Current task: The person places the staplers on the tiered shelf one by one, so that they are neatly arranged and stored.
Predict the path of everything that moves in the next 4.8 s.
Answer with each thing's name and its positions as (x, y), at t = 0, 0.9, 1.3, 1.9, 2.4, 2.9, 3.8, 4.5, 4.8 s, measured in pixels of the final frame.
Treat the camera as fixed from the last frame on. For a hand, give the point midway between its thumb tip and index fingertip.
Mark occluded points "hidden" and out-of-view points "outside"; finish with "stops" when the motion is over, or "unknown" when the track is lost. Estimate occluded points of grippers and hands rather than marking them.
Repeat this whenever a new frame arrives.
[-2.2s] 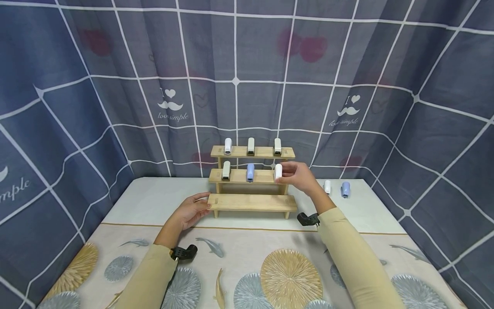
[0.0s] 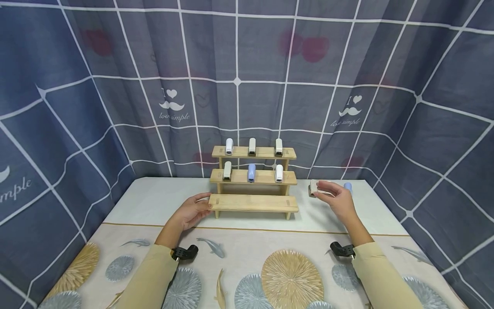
right hand: (317, 189) (340, 190) (344, 189) (347, 189) (347, 190) (347, 191) (346, 192) stops

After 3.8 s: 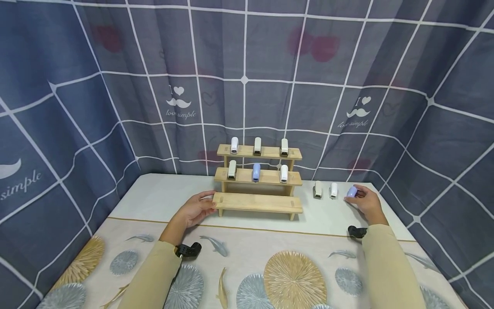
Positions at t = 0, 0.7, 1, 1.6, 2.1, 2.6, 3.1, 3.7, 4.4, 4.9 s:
blue mini stapler: (352, 192) (351, 194) (349, 195) (344, 195) (334, 197) (324, 199) (311, 205) (292, 206) (269, 205) (253, 203)
right hand: (352, 194) (351, 196) (349, 196) (342, 196) (332, 198) (321, 200) (309, 206) (291, 208) (267, 206) (250, 205)

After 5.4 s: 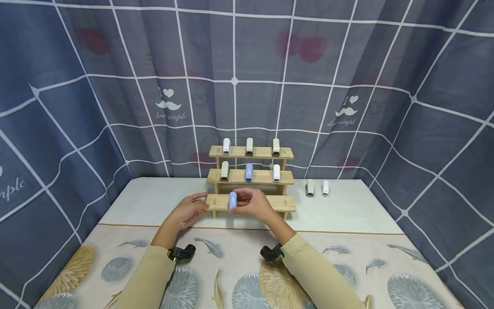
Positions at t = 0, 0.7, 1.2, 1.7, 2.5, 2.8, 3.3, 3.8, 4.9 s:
blue mini stapler: (233, 201) (224, 198) stops
right hand: (229, 203) (220, 201) (217, 200) (217, 200) (240, 205) (257, 205) (283, 204) (302, 199) (323, 190)

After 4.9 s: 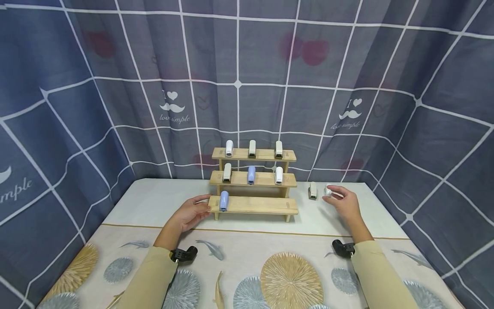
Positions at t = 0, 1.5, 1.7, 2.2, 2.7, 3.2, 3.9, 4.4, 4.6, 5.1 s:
white mini stapler: (329, 191) (329, 190) (328, 190) (329, 190) (329, 190) (329, 190) (326, 194) (321, 198) (318, 200) (305, 204)
right hand: (326, 193) (328, 190) (328, 191) (327, 191) (327, 192) (328, 192) (325, 196) (319, 199) (316, 200) (303, 204)

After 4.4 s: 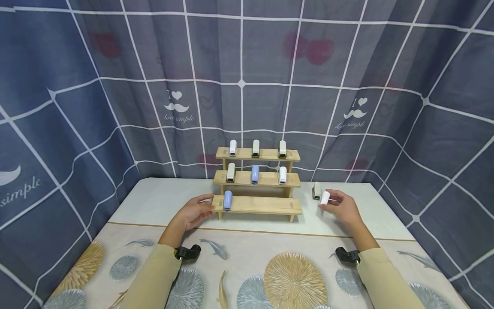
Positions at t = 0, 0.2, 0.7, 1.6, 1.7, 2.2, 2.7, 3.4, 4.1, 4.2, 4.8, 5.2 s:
white mini stapler: (325, 198) (322, 200) (308, 204) (283, 205) (281, 205) (267, 203) (257, 200) (254, 200) stops
right hand: (323, 199) (320, 201) (307, 205) (281, 208) (278, 208) (264, 205) (254, 203) (250, 202) (250, 202) (251, 202) (262, 202) (278, 205)

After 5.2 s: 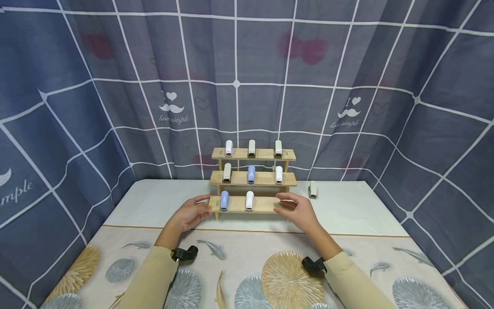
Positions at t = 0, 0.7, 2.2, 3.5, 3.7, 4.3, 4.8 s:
right hand: (274, 204) (301, 201) (314, 186) (312, 188) (312, 189) (312, 193) (312, 196)

